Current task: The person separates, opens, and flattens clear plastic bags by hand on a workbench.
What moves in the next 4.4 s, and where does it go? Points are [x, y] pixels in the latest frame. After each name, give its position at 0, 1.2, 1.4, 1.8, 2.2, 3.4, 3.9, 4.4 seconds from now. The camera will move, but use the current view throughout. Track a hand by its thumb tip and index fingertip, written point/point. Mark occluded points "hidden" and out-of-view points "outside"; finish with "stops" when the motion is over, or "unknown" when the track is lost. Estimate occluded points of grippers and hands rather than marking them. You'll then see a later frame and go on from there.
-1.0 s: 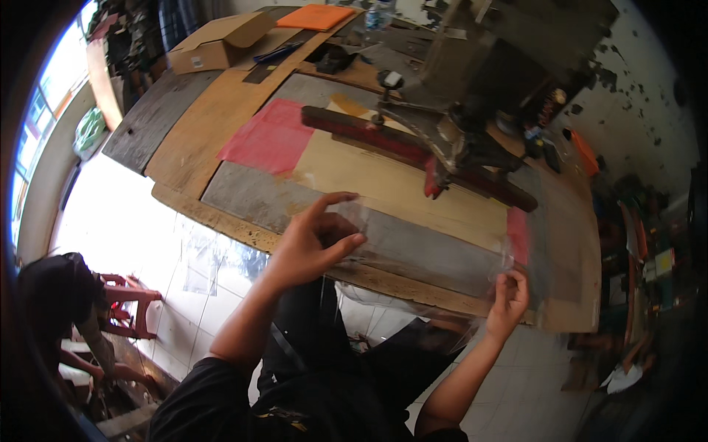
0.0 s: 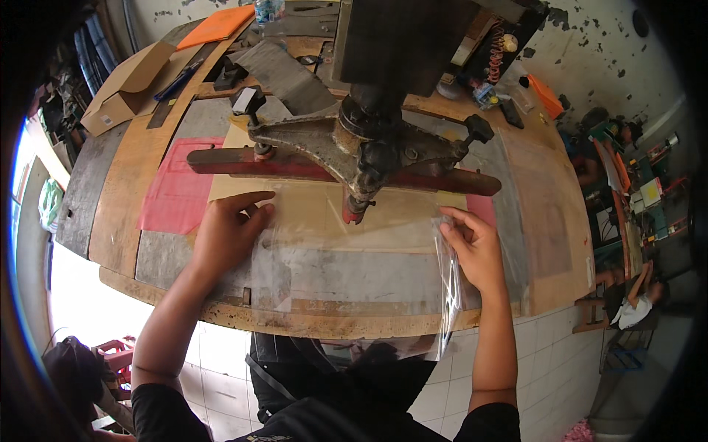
clear plastic bag: [354, 271] [356, 276] [356, 276] [357, 277] [354, 275] [359, 295] stops
left hand: [268, 210]/[268, 198] [273, 207]/[274, 193] [273, 207]/[275, 193] [273, 205]/[274, 191] [274, 206]/[276, 192] [265, 255]/[263, 230] stops
right hand: [442, 228]/[442, 212] [451, 226]/[451, 211] [452, 226]/[451, 212] [451, 224]/[450, 209] [449, 223]/[448, 209] [463, 258]/[455, 243] stops

